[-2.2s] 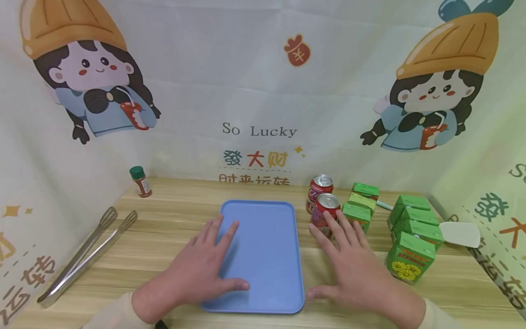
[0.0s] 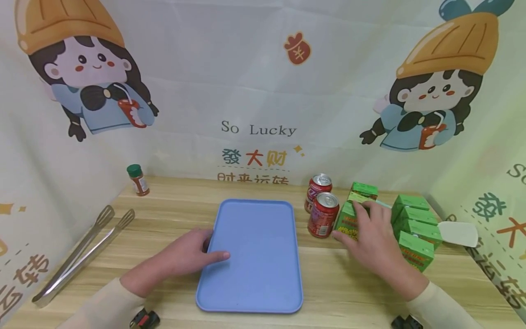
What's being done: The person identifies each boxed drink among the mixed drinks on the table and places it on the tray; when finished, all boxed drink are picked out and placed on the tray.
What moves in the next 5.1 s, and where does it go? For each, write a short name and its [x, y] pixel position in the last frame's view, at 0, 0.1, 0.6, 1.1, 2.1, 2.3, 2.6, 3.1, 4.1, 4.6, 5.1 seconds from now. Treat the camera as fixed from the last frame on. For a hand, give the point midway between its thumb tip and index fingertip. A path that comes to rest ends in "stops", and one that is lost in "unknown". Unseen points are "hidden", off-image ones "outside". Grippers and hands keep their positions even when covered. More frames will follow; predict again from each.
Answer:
green drink carton with yellow flowers: [350, 222] [350, 222] [350, 226] [350, 227] [349, 229] [348, 230] [347, 231] [342, 234] [297, 232] [264, 222] [245, 209]
left hand: [224, 241] [224, 241] [224, 242] [223, 241] [216, 245] [215, 245] [212, 245] stops
right hand: [332, 214] [335, 212] [338, 210] [335, 210] [332, 209] [331, 210] [331, 210] [325, 213] [282, 214] [250, 205] [232, 195]

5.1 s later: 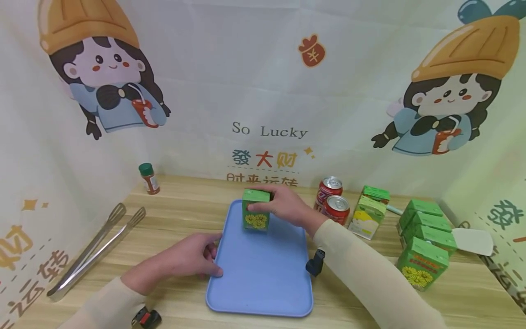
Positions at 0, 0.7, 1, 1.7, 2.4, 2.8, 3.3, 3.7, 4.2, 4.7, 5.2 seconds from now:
green drink carton with yellow flowers: [256, 210] [248, 202] [246, 200] stops
right hand: [242, 195] [236, 188] [234, 187] [232, 186] [237, 181] [247, 183] [269, 196] [296, 208] [338, 203] [351, 198] [350, 202]

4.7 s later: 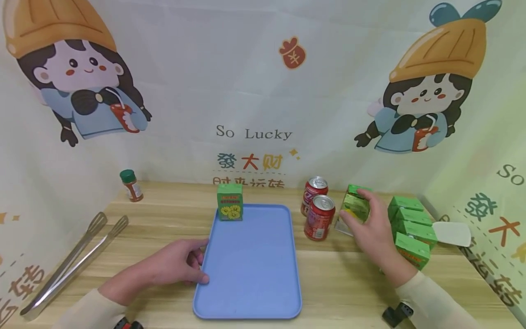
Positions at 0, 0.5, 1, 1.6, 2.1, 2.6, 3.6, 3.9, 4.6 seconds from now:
pale green, yellow and white drink carton: [353, 213] [353, 213] [350, 217] [350, 221] [351, 223] [351, 223] [351, 227] [350, 229] [333, 237]
right hand: [336, 198] [336, 201] [340, 202] [339, 203] [337, 201] [337, 202] [335, 204] [334, 205] [315, 212]

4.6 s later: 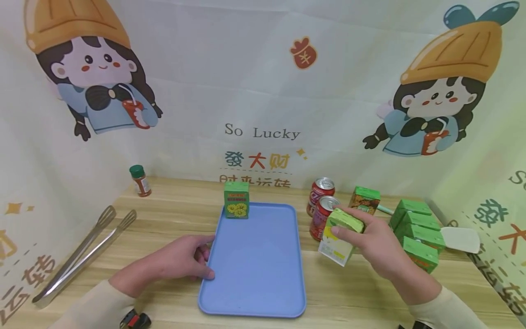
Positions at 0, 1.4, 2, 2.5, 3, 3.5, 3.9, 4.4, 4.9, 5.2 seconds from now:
pale green, yellow and white drink carton: [340, 238] [258, 218] [238, 221] [233, 218] stops
right hand: [322, 213] [241, 203] [222, 206] [218, 203] [218, 201] [219, 201] [219, 199] [223, 194] [235, 197] [247, 202]

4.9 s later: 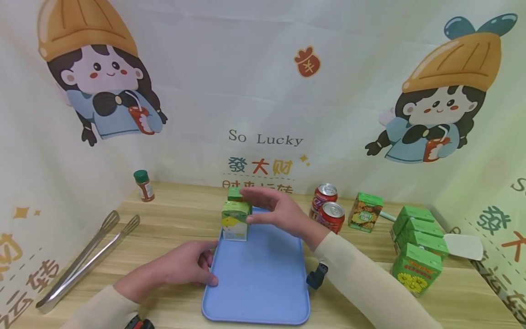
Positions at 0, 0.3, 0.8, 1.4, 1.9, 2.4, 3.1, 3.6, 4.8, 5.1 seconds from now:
right hand: [239, 202] [250, 207] [282, 211] [322, 185] [340, 182] [341, 190] [349, 195] [351, 196] [346, 194] [346, 194]

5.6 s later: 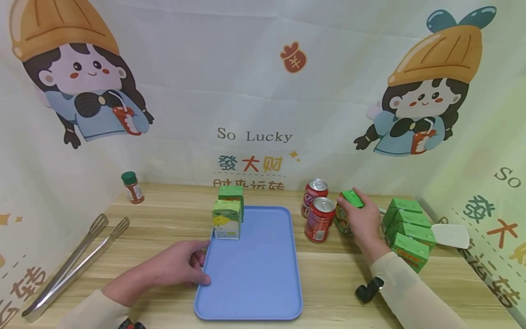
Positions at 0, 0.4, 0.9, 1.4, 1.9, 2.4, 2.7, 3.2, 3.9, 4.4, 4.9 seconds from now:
green and orange drink carton: [348, 211] [348, 211] [354, 201] [358, 195] [345, 199] [296, 226] [270, 237] [240, 242] [231, 241] [224, 241] [223, 240]
left hand: [208, 252] [208, 252] [208, 252] [208, 252] [208, 252] [207, 253] [208, 252] [207, 253] [207, 259] [206, 266] [206, 267]
right hand: [336, 191] [334, 189] [341, 179] [343, 171] [326, 175] [277, 205] [253, 216] [223, 224] [213, 224] [207, 224] [207, 223]

